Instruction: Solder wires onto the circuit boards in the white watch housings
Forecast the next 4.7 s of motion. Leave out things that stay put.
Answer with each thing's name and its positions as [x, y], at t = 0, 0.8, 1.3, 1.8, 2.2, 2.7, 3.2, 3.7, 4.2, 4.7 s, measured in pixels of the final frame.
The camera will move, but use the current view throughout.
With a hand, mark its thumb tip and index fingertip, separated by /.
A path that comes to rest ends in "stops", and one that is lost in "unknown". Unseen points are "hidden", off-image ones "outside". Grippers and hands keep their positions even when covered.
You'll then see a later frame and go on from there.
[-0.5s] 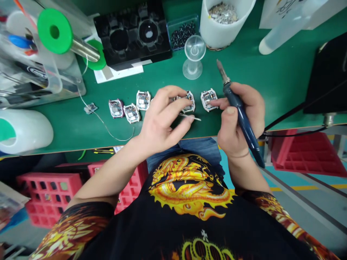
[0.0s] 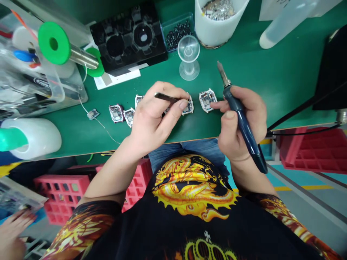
black tweezers: [171, 99] [165, 91] [173, 96] [176, 100] [174, 85] [166, 84] [166, 86] [168, 89] [174, 89] [177, 82]
left hand: [186, 104]/[194, 100] [197, 98]/[195, 93] [199, 101]/[200, 94] [200, 102]/[207, 96] [203, 96]/[201, 94] [206, 94]/[198, 90] [203, 94]/[196, 92] [202, 96]/[198, 97] [202, 96]/[200, 96] [205, 95]/[201, 94]
right hand: [226, 115]/[231, 89] [222, 113]/[225, 88] [218, 114]/[223, 89] [219, 114]/[223, 88] [218, 114]/[222, 88] [219, 112]/[221, 88] [219, 113]/[224, 88] [219, 114]/[224, 89] [219, 114]/[222, 89] [216, 118]/[222, 90]

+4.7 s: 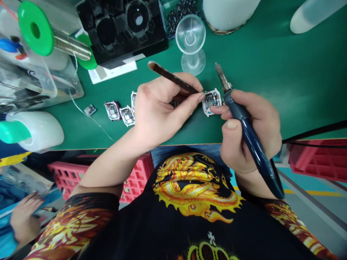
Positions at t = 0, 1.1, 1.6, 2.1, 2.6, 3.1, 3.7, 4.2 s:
dark blue soldering iron: [246, 127] hidden [264, 150] [261, 150] [261, 153] [253, 132] [243, 131] [254, 134]
black tweezers: [176, 79] [185, 70] [190, 71] [190, 70] [190, 72] [187, 72] [175, 85] [181, 87]
white watch housing with circuit board: [212, 102] [207, 106] stops
left hand: [210, 96]/[205, 94] [205, 97]/[205, 95] [203, 98]/[209, 97] [204, 99]/[211, 100] [212, 99]/[209, 99] [208, 98]/[207, 98] [204, 101]/[202, 103] [206, 99]/[201, 106]

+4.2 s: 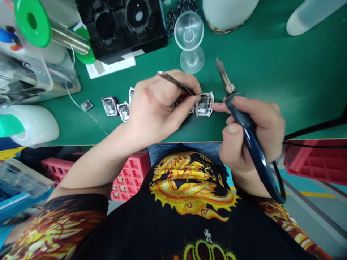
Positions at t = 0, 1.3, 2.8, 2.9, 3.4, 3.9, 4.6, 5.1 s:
dark blue soldering iron: [248, 131] [255, 160] [238, 131] stops
black tweezers: [179, 84] [180, 82] [160, 70] [159, 69] [163, 71] [162, 76] [163, 79] [163, 79]
left hand: [204, 96]/[199, 104] [207, 99]/[201, 99] [202, 94]/[195, 97] [206, 95]/[197, 94] [212, 95]/[198, 91] [202, 97]/[197, 99] [198, 97]/[199, 98] [202, 97]/[200, 102]
right hand: [226, 124]/[226, 102] [221, 137]/[221, 131] [216, 115]/[215, 97] stops

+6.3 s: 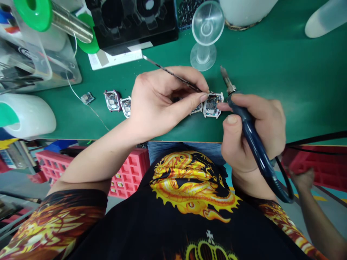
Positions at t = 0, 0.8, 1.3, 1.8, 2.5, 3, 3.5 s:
dark blue soldering iron: [250, 133] [251, 133] [255, 134] [258, 146] [261, 162] [257, 163] [259, 134]
black tweezers: [175, 75] [183, 72] [195, 62] [200, 64] [208, 69] [208, 69] [205, 68]
left hand: [217, 98]/[206, 105] [218, 99]/[210, 97] [219, 101]/[212, 98] [213, 102]/[211, 102] [213, 100]/[212, 103] [214, 99]/[214, 102] [212, 103]/[211, 101]
right hand: [229, 117]/[229, 97] [228, 117]/[229, 97] [233, 122]/[236, 100] unknown

